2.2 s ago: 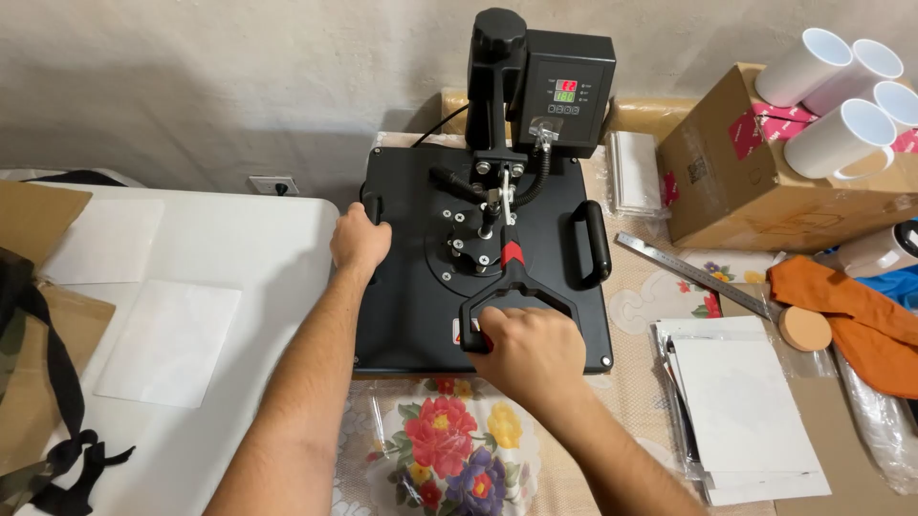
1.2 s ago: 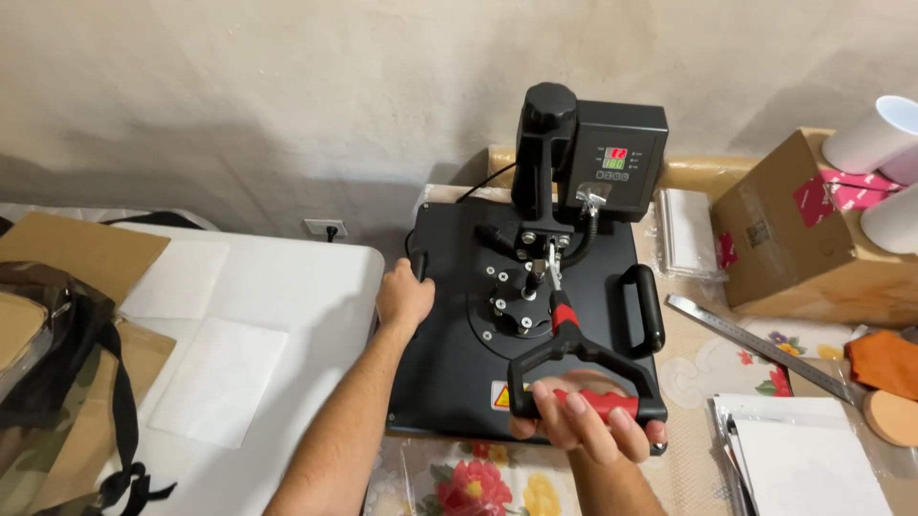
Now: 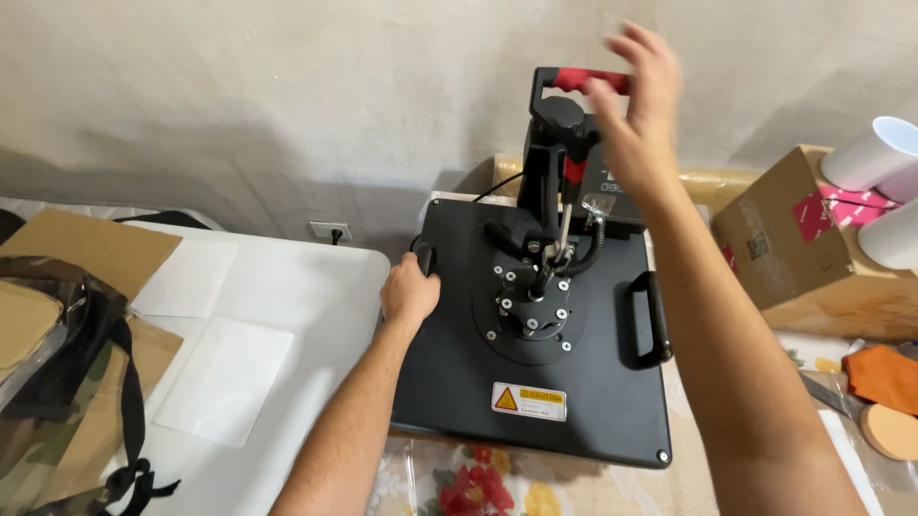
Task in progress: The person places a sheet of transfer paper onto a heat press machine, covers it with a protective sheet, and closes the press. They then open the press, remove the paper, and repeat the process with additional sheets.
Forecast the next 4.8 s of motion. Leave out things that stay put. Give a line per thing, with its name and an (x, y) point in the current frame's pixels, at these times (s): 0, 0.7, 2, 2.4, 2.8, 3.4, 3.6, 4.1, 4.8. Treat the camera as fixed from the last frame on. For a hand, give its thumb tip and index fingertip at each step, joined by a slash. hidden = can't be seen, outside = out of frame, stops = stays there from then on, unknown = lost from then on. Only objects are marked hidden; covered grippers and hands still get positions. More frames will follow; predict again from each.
black heat press: (528, 318) (526, 313) (420, 251) (408, 223) (409, 202) (409, 192) (403, 189) (406, 197) (406, 197)
brown protective sheet: (531, 456) (531, 456) (531, 456) (531, 456) (531, 456) (531, 456) (531, 456) (531, 456) (525, 341)
left hand: (426, 277)/(418, 271) (434, 274)/(419, 261) (440, 335)/(442, 311) (395, 289)/(398, 276) (381, 261)/(383, 253) (365, 246)/(368, 236) (362, 249)/(368, 232) (409, 321)/(404, 321) (417, 305)/(409, 310)
right hand: (595, 84)/(604, 41) (642, 299)/(642, 268) (456, 330)/(480, 290) (412, 318)/(438, 270) (391, 284)/(426, 246) (423, 307)/(416, 278) (521, 353)/(515, 342) (667, 345)/(669, 343) (642, 329)/(644, 334)

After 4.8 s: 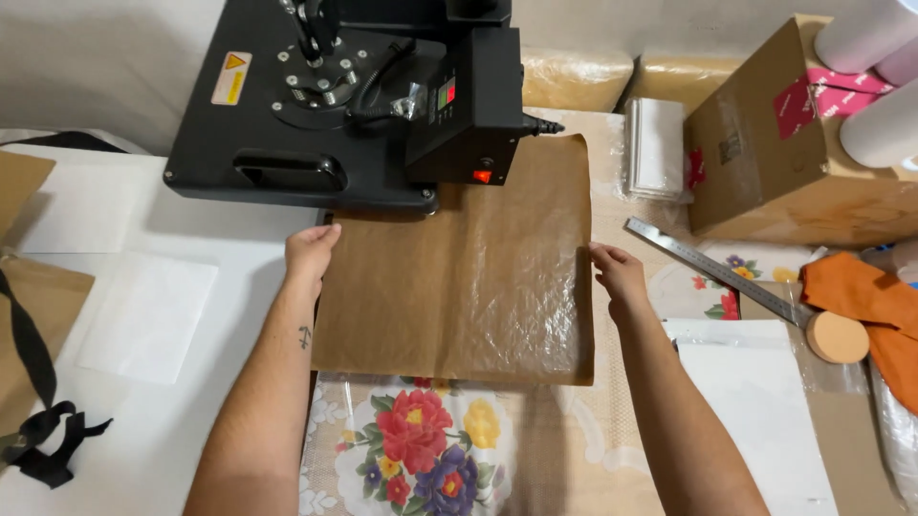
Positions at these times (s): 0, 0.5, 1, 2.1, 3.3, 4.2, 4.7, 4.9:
brown protective sheet: (456, 261) (446, 252) (434, 258) (442, 401) (494, 440) (483, 468) stops
cardboard strip: hidden hidden hidden hidden (458, 312) (464, 328) (466, 338) (468, 354)
left hand: (338, 226)/(334, 232) (335, 214)/(329, 221) (324, 216)/(316, 224) (270, 317)/(271, 316) (362, 367)/(352, 363) (374, 324)/(391, 333) (374, 331)/(393, 340) (363, 357)/(384, 365)
right hand: (586, 244)/(590, 249) (585, 244)/(589, 251) (584, 243)/(591, 248) (625, 317)/(628, 310) (593, 345)/(596, 345) (596, 326)/(551, 335) (590, 329)/(542, 342) (594, 354)/(550, 366)

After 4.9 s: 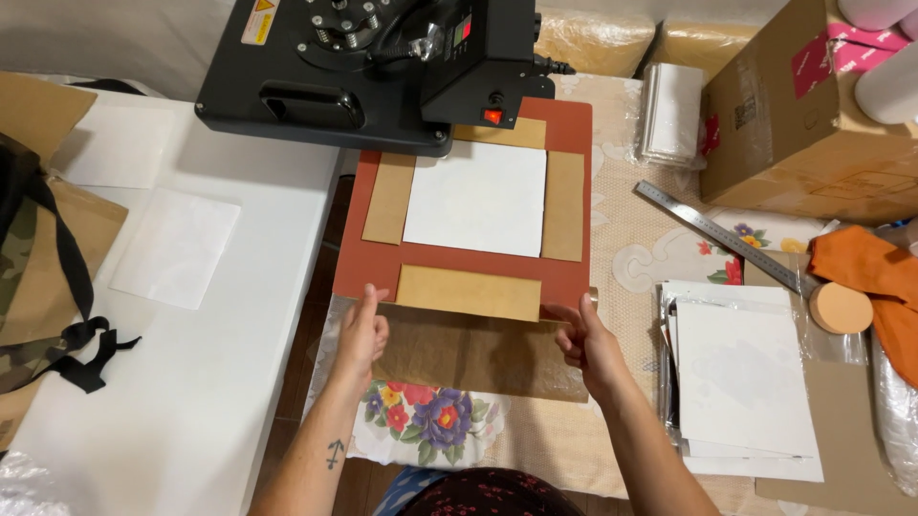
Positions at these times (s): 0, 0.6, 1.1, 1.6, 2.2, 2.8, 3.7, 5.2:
cardboard strip: (469, 292) (469, 294) (470, 294) (468, 296) (472, 367) (478, 357) stops
left hand: (370, 281)/(390, 297) (388, 315)/(398, 313) (395, 306)/(400, 309) (393, 302)/(394, 305) (402, 386)/(406, 382) (357, 295)/(343, 291) (396, 251)/(363, 242) (458, 308)/(461, 302)
right hand: (589, 293)/(547, 308) (549, 332)/(536, 326) (539, 326)/(536, 332) (538, 326)/(538, 334) (542, 387)/(535, 392) (582, 321)/(583, 320) (574, 298)/(573, 298) (546, 265)/(570, 240)

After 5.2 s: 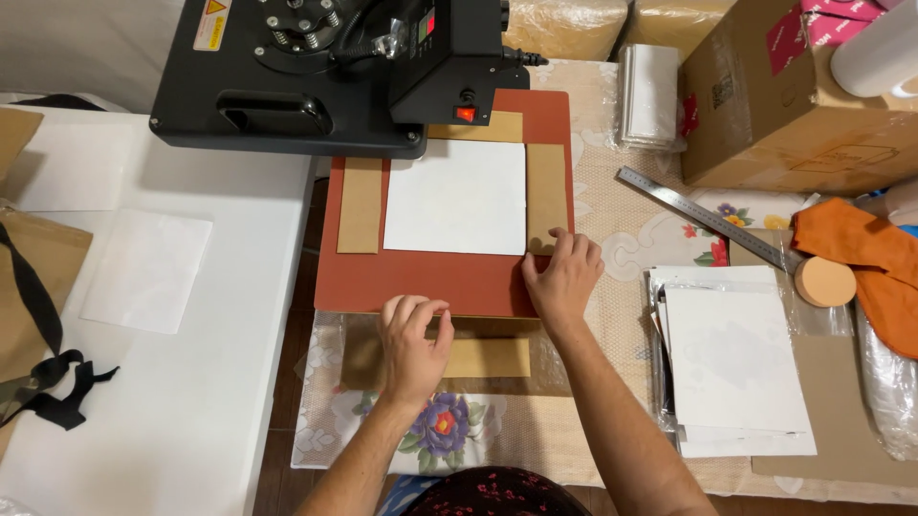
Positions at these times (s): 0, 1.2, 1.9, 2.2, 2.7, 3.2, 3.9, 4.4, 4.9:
white paper square: (148, 271) (148, 271) (148, 271) (149, 269) (159, 232) (160, 183) stops
left hand: (444, 315)/(447, 309) (420, 307)/(420, 296) (135, 329)/(149, 340) (101, 315)/(134, 339) (121, 269)/(152, 283) (118, 217)/(145, 241) (341, 221)/(335, 218) (385, 204)/(371, 200) (376, 172)/(378, 185)
right hand: (532, 261)/(554, 235) (532, 246)/(573, 225) (515, 277)/(534, 257) (495, 267)/(516, 248) (479, 254)/(501, 235) (483, 253)/(507, 234) (507, 222)/(531, 217) (546, 162)/(551, 176) (538, 167)/(544, 186)

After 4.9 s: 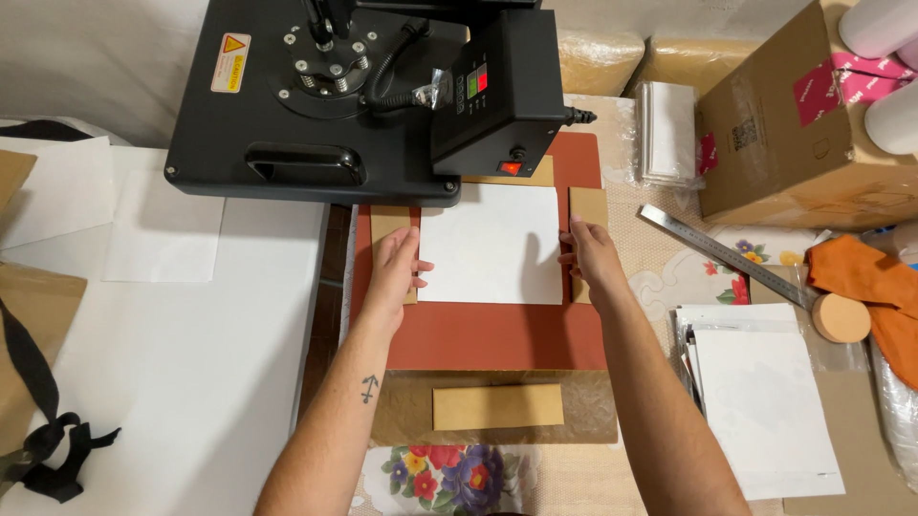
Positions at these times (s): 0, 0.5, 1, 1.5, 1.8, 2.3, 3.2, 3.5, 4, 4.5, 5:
white square with transfer paper: (489, 244) (489, 244) (489, 244) (489, 244) (491, 243) (491, 252) (487, 328) (488, 331) (489, 341) (484, 405) (454, 459)
left hand: (415, 227)/(408, 234) (405, 269)/(385, 241) (414, 307)/(387, 270) (435, 297)/(417, 283) (394, 264)/(418, 281) (387, 274)/(416, 288) (386, 385)/(396, 382) (403, 385)/(405, 383) (414, 401)/(409, 396) (412, 477)/(411, 470) outside
right hand: (574, 215)/(575, 230) (581, 219)/(581, 231) (596, 239)/(594, 246) (584, 250)/(574, 268) (586, 252)/(569, 275) (585, 265)/(567, 286) (583, 386)/(567, 392) (573, 391)/(559, 392) (565, 400)/(560, 403) (605, 392)/(553, 403) (522, 402)/(486, 417)

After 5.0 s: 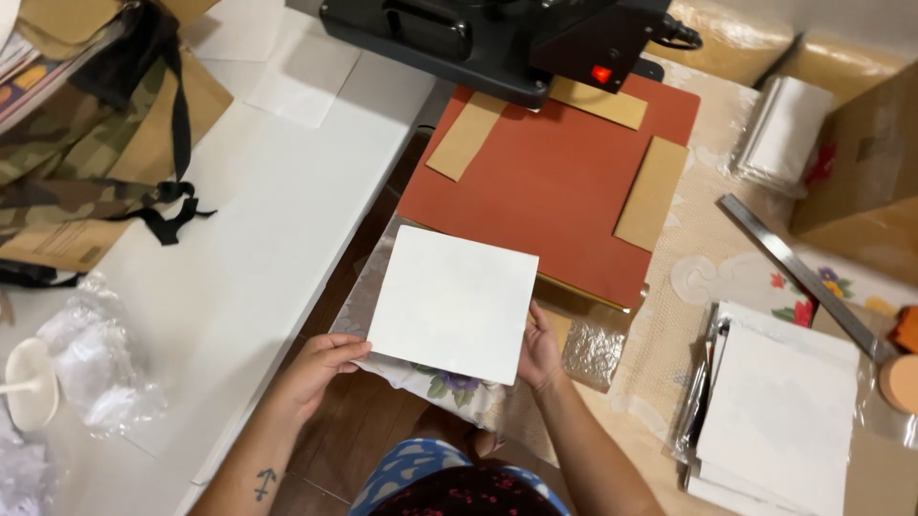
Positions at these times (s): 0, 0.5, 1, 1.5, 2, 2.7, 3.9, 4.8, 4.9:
white square with transfer paper: (455, 304) (356, 322) (277, 209) (232, 150) (216, 142) (216, 142) hidden hidden hidden
left hand: (370, 345)/(373, 345) (276, 364)/(283, 365) (237, 233)/(241, 238) (195, 180)/(196, 186) (140, 165)/(155, 185) (218, 206)/(240, 214) (740, 406)/(714, 359) (715, 382)/(692, 374) (714, 384)/(692, 374)
right hand: (532, 300)/(495, 302) (467, 270)/(406, 288) (344, 171)/(320, 189) (285, 102)/(288, 137) (316, 161)/(321, 187) (339, 282)/(348, 279) (842, 436)/(889, 437) (836, 432)/(868, 440) (829, 432)/(864, 441)

